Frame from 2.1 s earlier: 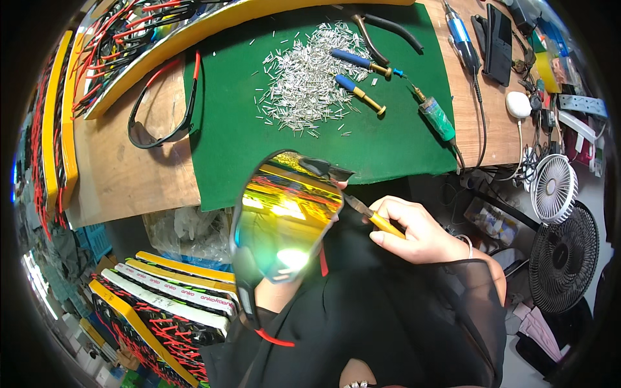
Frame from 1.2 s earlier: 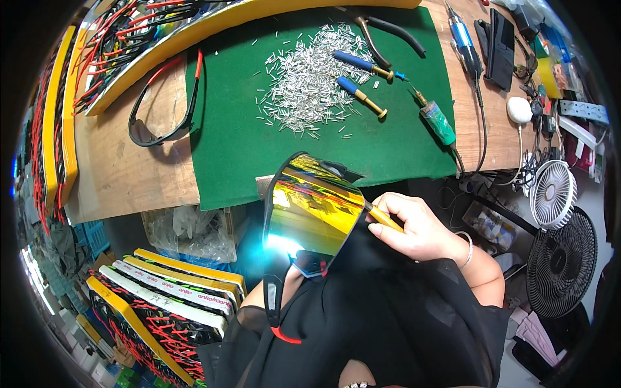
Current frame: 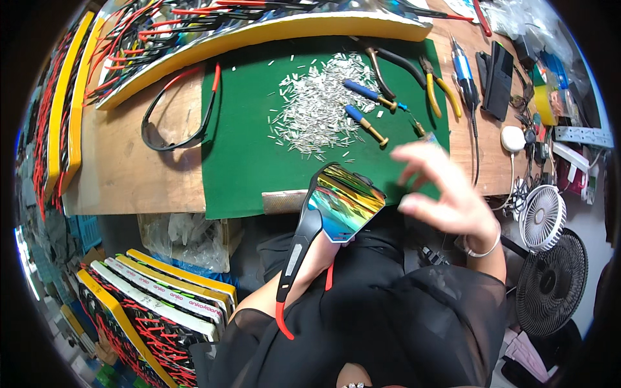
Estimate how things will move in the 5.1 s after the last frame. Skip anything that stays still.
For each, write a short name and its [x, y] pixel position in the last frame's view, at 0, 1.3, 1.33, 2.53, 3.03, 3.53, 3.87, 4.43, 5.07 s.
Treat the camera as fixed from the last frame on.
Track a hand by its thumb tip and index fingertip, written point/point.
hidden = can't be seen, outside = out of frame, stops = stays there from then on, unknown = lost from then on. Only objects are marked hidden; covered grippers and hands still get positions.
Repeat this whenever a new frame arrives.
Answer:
black and red sunglasses with mirrored lens: [340, 202] [365, 182] [363, 182] [317, 194] [301, 185] [298, 190] [322, 191] stops
green corded electric screwdriver: [425, 137] [425, 137] [425, 137] [425, 137] [433, 141] [371, 174] [397, 174] [402, 165] [398, 163]
left hand: [358, 193]/[366, 199] [354, 218]/[363, 208] [353, 219]/[362, 209] [350, 212]/[357, 224] [346, 211]/[354, 218] [340, 209]/[347, 218] [354, 209]/[362, 221] stops
right hand: [410, 187]/[407, 153] [368, 188]/[366, 189] [367, 188]/[366, 189] [355, 205]/[355, 195] [423, 145]/[435, 128] [358, 190]/[353, 158] [388, 184]/[387, 154] [390, 178]/[382, 149] [388, 174]/[376, 147]

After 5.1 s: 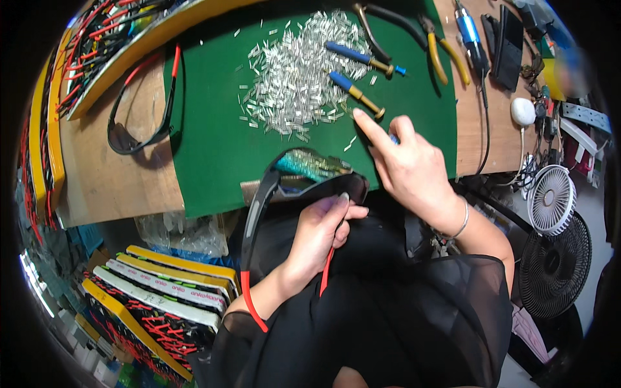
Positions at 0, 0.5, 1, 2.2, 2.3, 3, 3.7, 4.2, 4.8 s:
black and red sunglasses with mirrored lens: [307, 173] [311, 156] [307, 147] [321, 154] [320, 155] [309, 172] stops
green corded electric screwdriver: [393, 140] [426, 186] [396, 211] [387, 201] [386, 201] [384, 202] [381, 196] [379, 194] [377, 193]
left hand: [344, 194]/[353, 205] [349, 197]/[360, 198] [353, 199]/[365, 197] [347, 198]/[357, 194] [347, 198]/[357, 194] [346, 199]/[351, 200] stops
right hand: [381, 149]/[364, 119] [407, 197]/[389, 172] [388, 214]/[369, 197] [386, 206]/[386, 196] [385, 206]/[386, 196] [381, 206]/[386, 195] [379, 201]/[382, 183] [374, 202]/[375, 177] [371, 203]/[374, 179]

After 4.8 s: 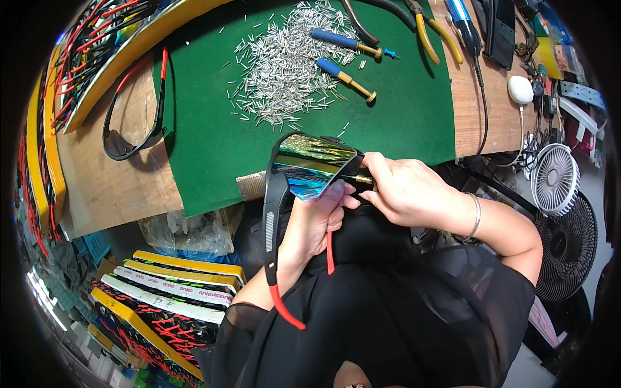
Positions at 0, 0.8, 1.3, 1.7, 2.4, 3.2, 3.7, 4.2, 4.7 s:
black and red sunglasses with mirrored lens: [309, 162] [305, 156] [276, 131] [290, 133] [305, 113] [152, 237] [142, 196] [126, 191] [126, 191]
black and red sunglasses with mirrored lens: [134, 147] [134, 147] [134, 147] [134, 147] [134, 147] [134, 147] [180, 202] [242, 226] [334, 258]
green corded electric screwdriver: [375, 181] [370, 183] [415, 94] [429, 110] stops
left hand: [334, 180]/[349, 187] [334, 181]/[347, 188] [342, 189]/[358, 192] [349, 187]/[363, 192] [340, 181]/[353, 173] [138, 233]/[131, 227] [120, 192]/[115, 183] [199, 168]/[209, 133] [329, 179]/[342, 157]
right hand: [369, 192]/[371, 167] [367, 189]/[369, 165] [410, 109]/[417, 86] [354, 167]/[348, 126] [346, 141]/[342, 140] [178, 144]/[165, 116] [263, 192]/[248, 181] [348, 236]/[323, 244] [347, 200]/[341, 179]

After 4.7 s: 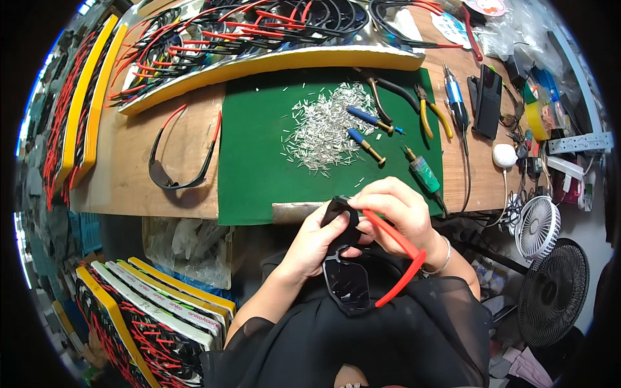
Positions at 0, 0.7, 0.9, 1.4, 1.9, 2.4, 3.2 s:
black and red sunglasses with mirrored lens: [344, 257] [361, 214] [348, 222] [334, 199] [308, 189] [312, 196] [318, 208]
small blue and brass screwdriver: [366, 145] [366, 145] [366, 145] [364, 144] [397, 174] [383, 224] [380, 224]
left hand: [345, 212]/[355, 200] [353, 234]/[360, 223] [358, 240]/[364, 238] [347, 226]/[362, 229] [343, 221]/[357, 231] stops
right hand: [358, 218]/[358, 199] [381, 184]/[376, 169] [354, 210]/[351, 190] [387, 178]/[368, 145] [394, 173]/[394, 165] [380, 223]/[375, 216] [374, 222]/[377, 222]

